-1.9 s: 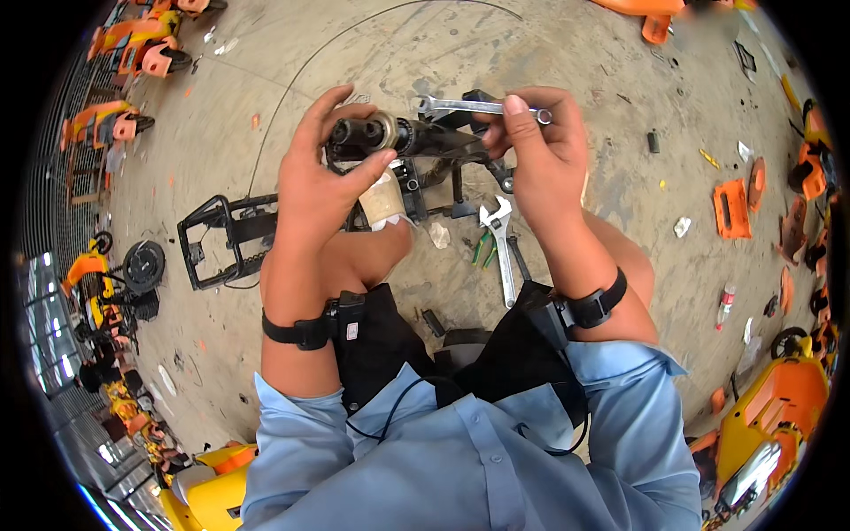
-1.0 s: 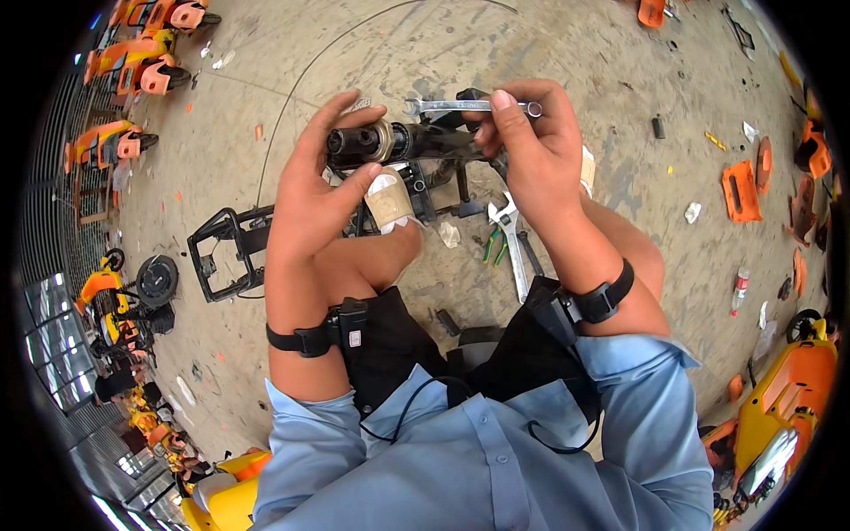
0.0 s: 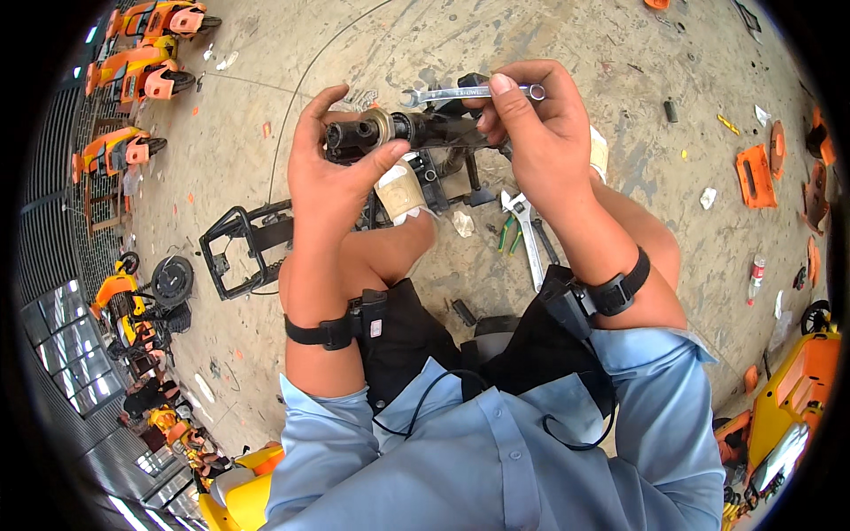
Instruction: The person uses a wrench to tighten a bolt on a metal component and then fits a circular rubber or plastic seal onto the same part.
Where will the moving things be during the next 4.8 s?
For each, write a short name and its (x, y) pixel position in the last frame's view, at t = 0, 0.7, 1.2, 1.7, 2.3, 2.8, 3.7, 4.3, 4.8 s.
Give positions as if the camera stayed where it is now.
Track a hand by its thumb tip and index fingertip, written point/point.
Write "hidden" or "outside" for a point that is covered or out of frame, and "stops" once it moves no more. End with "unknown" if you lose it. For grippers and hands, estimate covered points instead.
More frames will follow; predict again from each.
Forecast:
left hand: (404, 150)/(346, 88) (401, 169)/(320, 77) (404, 158)/(344, 79) (400, 153)/(343, 85) (403, 153)/(345, 82) (422, 127)/(338, 94) (403, 155)/(317, 81) (409, 151)/(328, 83) (411, 157)/(319, 76)
right hand: (496, 79)/(496, 78) (502, 77)/(502, 76) (504, 77)/(503, 76) (504, 78)/(505, 77) (529, 72)/(509, 63) (523, 78)/(503, 71) (528, 70)/(513, 65) stops

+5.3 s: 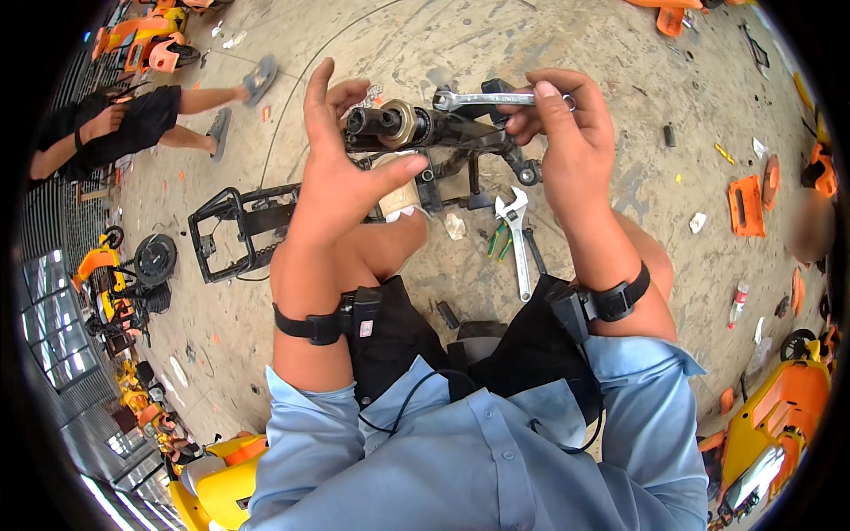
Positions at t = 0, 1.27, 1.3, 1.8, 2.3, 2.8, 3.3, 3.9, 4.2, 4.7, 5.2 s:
small silver combination wrench: (502, 98) (501, 100) (501, 100) (488, 103) (471, 122) (465, 124) (462, 129) (471, 129) (469, 150) (471, 163) (466, 198)
left hand: (413, 151)/(331, 60) (417, 149)/(342, 60) (417, 150)/(342, 60) (413, 143)/(345, 59) (426, 146)/(359, 63) (420, 148)/(350, 63) stops
right hand: (542, 84)/(528, 76) (537, 85)/(524, 77) (537, 85)/(523, 78) (519, 94)/(506, 86) (497, 135)/(473, 112) (487, 136)/(466, 123) (482, 150)/(458, 131) (478, 161)/(480, 144) (492, 184)/(491, 158) (498, 191)/(503, 181) (496, 219)/(497, 210)

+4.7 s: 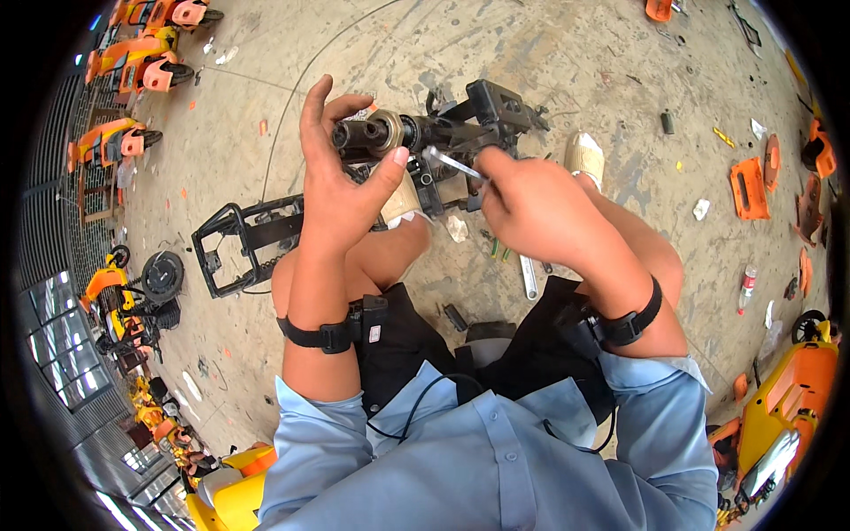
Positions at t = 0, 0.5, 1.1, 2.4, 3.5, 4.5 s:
small silver combination wrench: (462, 167) (461, 202) (512, 169) (427, 141) (431, 118) (415, 134)
black metal scooter frame with steering stem: (424, 185) (424, 184) (428, 185) (425, 196) (303, 215) (303, 215)
left hand: (403, 152)/(325, 80) (401, 152)/(327, 80) (394, 152)/(325, 83) (421, 152)/(329, 82) (402, 176)/(308, 92) (388, 158)/(314, 94)
right hand: (491, 194)/(496, 183) (493, 221)/(493, 212) (528, 191)/(529, 191) (431, 170)/(409, 99) (435, 152)/(411, 93) (420, 160)/(407, 121)

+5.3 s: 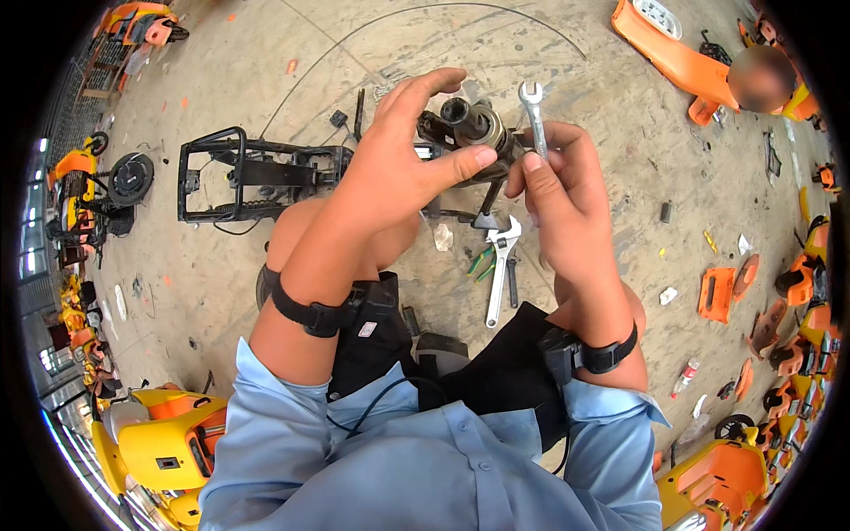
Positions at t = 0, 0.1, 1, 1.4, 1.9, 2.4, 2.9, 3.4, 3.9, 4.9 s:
small silver combination wrench: (538, 133) (532, 135) (531, 80) (481, 115) (487, 134) (507, 142) (509, 142) (718, 150) (657, 148) (535, 156)
left hand: (482, 156)/(454, 75) (485, 159)/(457, 79) (532, 160)/(498, 53) (527, 164)/(491, 46) (526, 166)/(492, 47) (529, 167)/(494, 46) (524, 167)/(489, 46) (510, 175)/(485, 54) (516, 175)/(493, 57) (471, 138)/(471, 62)
right hand: (526, 157)/(521, 137) (519, 158)/(526, 129) (570, 91)/(567, 87) (512, 122)/(513, 114) (506, 151)/(512, 142) (533, 176)/(531, 164) (534, 175)/(537, 164) (704, 194)/(722, 162) (639, 196)/(645, 188) (550, 180)/(531, 197)

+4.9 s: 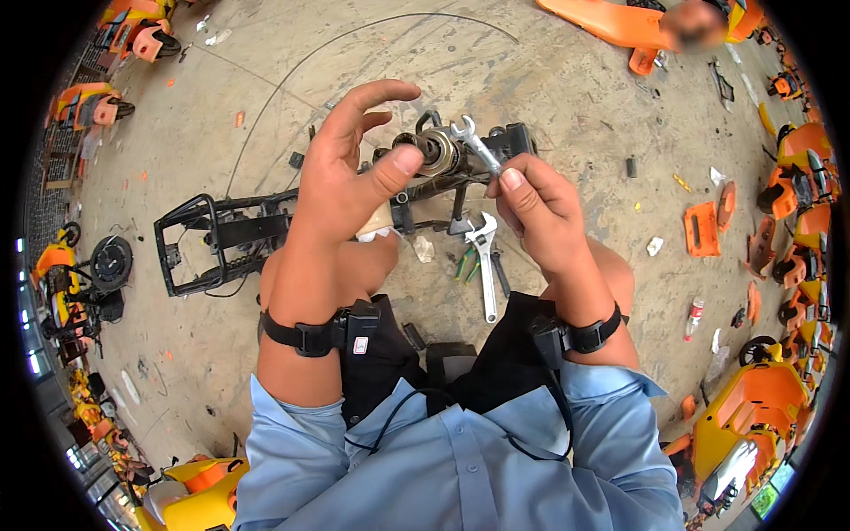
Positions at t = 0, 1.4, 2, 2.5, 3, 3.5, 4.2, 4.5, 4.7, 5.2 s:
small silver combination wrench: (486, 155) (463, 235) (489, 239) hidden hidden hidden hidden hidden hidden hidden
black metal scooter frame with steering stem: (402, 206) (402, 206) (402, 206) (402, 206) (411, 213) (418, 217) (419, 221) (421, 213) (421, 219) (425, 226)
left hand: (422, 158)/(406, 85) (314, 152)/(341, 136) (321, 128)/(308, 120) (417, 171)/(384, 120) (433, 169)/(392, 114) (436, 174)/(386, 110) (437, 181)/(375, 101) (439, 182)/(376, 99) (432, 175)/(372, 98) (440, 174)/(373, 101)
right hand: (505, 175)/(492, 194) (480, 237)/(486, 256) (487, 248)/(498, 243) (481, 239)/(494, 234) (460, 229)/(468, 220) (443, 190)/(427, 123) (445, 200)/(432, 136) (446, 190)/(447, 129) (437, 192)/(431, 134) (441, 192)/(424, 130)

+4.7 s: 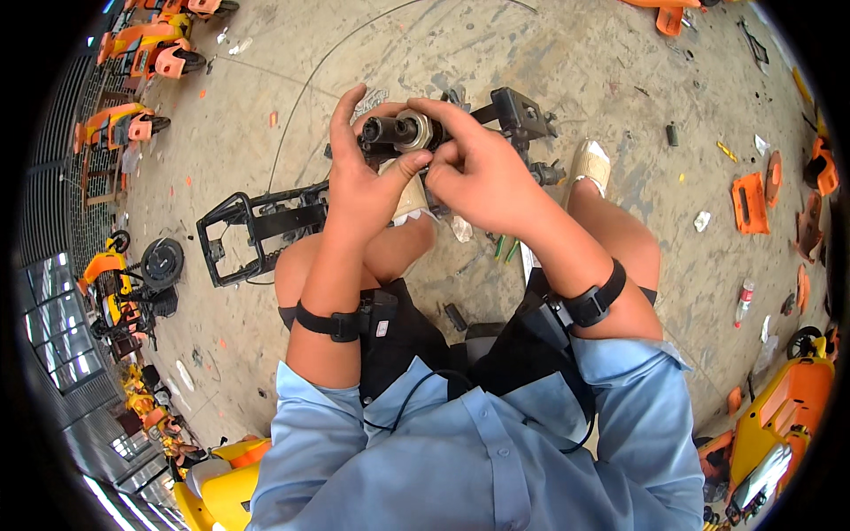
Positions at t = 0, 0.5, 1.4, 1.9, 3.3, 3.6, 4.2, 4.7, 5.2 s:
black metal scooter frame with steering stem: (433, 199) (438, 206) (442, 205) (460, 219) (408, 199) stops
left hand: (426, 155)/(359, 90) (435, 153)/(361, 92) (425, 157)/(376, 86) (422, 127)/(372, 82) (419, 148)/(372, 87) (430, 150)/(376, 91) (425, 151)/(367, 93) (427, 145)/(382, 120) (425, 143)/(384, 124)
right hand: (428, 171)/(419, 115) (435, 171)/(413, 112) (435, 168)/(411, 108) (439, 178)/(427, 106) (437, 165)/(429, 94) (446, 157)/(432, 101) (446, 155)/(437, 90) (445, 145)/(435, 99) (436, 168)/(427, 115)

